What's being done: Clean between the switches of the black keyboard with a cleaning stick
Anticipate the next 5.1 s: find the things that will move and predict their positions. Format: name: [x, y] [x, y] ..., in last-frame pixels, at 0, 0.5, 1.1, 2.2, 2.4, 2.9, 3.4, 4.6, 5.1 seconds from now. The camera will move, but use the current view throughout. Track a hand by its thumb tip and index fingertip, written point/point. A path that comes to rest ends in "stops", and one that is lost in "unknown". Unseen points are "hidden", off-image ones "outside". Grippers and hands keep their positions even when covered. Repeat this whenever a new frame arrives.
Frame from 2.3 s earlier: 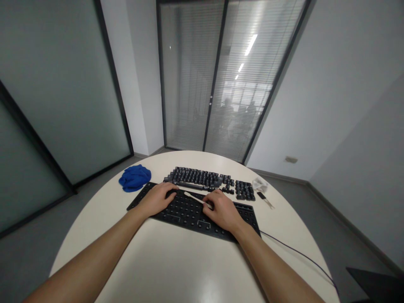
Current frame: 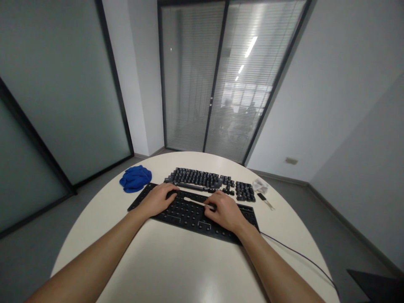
white cleaning stick: [199, 203] [205, 197] [203, 198] [198, 206] [196, 211] [192, 218] [194, 220] [196, 213] [199, 206]
right hand: [207, 207]/[204, 208] [213, 201]/[211, 203] [211, 202]/[210, 204] [208, 210]/[205, 210] [206, 215]/[203, 215] [200, 221]/[201, 221] [202, 222]/[201, 223] [203, 214]/[201, 216] [206, 207]/[204, 210]

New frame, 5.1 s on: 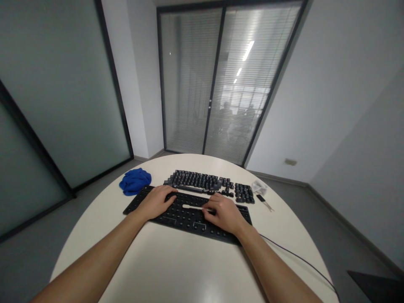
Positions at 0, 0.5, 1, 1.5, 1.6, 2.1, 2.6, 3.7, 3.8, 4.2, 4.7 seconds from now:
white cleaning stick: [198, 208] [201, 201] [203, 199] [204, 198] [204, 198] [204, 199] [204, 200] [203, 202] stops
right hand: [205, 209]/[203, 212] [206, 204]/[205, 206] [208, 202]/[207, 204] [209, 201]/[208, 203] [208, 201]/[207, 203] [209, 202]/[206, 201] [209, 203]/[206, 202] [208, 205]/[204, 205] stops

